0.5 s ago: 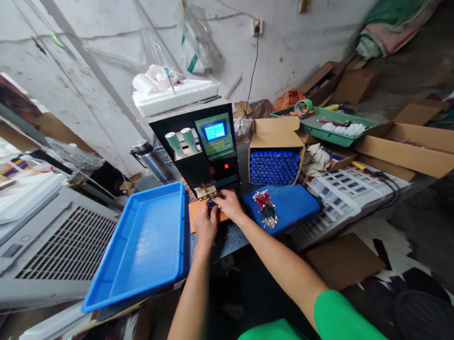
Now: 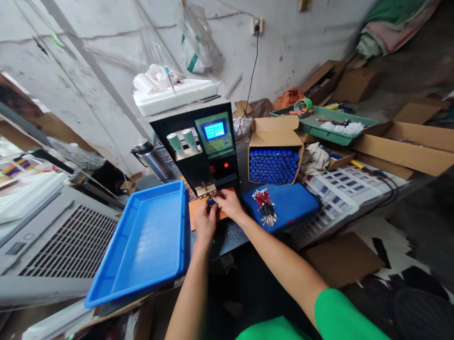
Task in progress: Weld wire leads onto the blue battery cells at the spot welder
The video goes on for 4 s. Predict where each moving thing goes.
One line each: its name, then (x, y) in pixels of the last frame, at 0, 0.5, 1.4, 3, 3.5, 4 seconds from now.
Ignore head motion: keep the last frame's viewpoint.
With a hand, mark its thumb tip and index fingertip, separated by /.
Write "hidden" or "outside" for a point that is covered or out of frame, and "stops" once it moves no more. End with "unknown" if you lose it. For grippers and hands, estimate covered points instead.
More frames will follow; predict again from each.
blue battery cell: (211, 201) (219, 205) (293, 149) hidden hidden hidden
left hand: (215, 204)/(215, 200) (229, 204)/(223, 208) unknown
right hand: (212, 195)/(214, 198) (231, 211)/(226, 202) (296, 140)/(296, 147) unknown

